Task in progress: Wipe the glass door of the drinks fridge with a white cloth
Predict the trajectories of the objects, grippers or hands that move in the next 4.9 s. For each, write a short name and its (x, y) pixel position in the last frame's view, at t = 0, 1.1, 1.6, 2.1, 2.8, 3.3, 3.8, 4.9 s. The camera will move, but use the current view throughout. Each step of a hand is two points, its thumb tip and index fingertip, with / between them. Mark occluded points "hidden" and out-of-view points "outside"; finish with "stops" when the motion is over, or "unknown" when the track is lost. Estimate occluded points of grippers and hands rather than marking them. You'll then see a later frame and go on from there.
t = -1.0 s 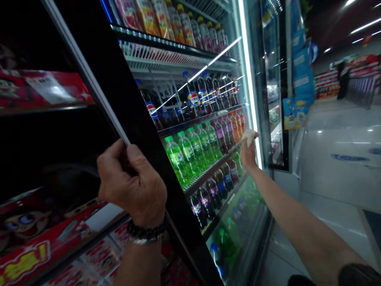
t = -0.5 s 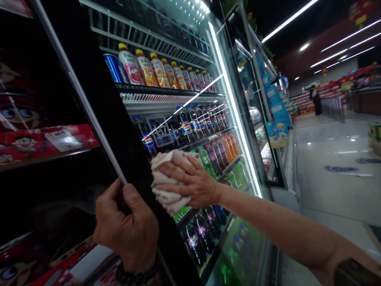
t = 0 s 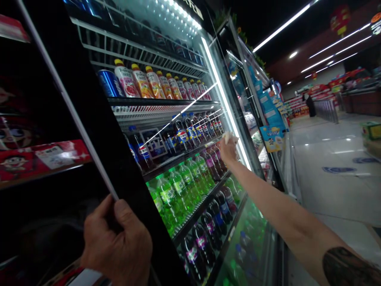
white cloth with dots: (229, 141) (194, 115) (187, 102) (209, 114) (144, 185) (177, 217) hidden (234, 150)
left hand: (123, 203)/(106, 196) (124, 204)/(110, 197) (123, 204)/(108, 196) (124, 204)/(112, 197) (118, 209)/(113, 196) (116, 213)/(112, 195) (119, 210)/(113, 196) (118, 210)/(114, 196)
right hand: (217, 139)/(224, 125) (183, 122)/(191, 112) (184, 112)/(187, 98) (196, 114)/(204, 109) (139, 220)/(126, 187) (181, 236)/(164, 220) unknown

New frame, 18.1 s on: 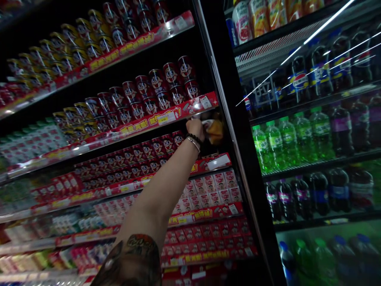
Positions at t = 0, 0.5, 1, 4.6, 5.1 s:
white and yellow fabric bag: hidden (194, 169) (211, 275) hidden outside
smartphone in a pale case: hidden hidden (215, 153) (218, 174) outside

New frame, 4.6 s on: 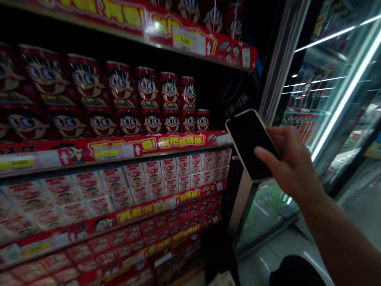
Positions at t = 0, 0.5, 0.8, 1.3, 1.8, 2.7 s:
smartphone in a pale case: (252, 145) outside stops
right hand: (252, 150)/(261, 134) outside/(206, 274) outside/(207, 272) (215, 283)/(211, 271) outside/(209, 277) outside/(209, 278)

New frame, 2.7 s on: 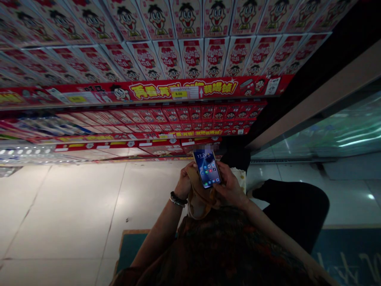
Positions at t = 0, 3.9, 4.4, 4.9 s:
white and yellow fabric bag: (199, 197) hidden (188, 171) (194, 176)
smartphone in a pale case: (207, 167) (205, 176) (202, 179) hidden
right hand: (213, 184)/(215, 163) (215, 179)/(209, 170) (210, 176)/(208, 179) (194, 183)/(191, 183)

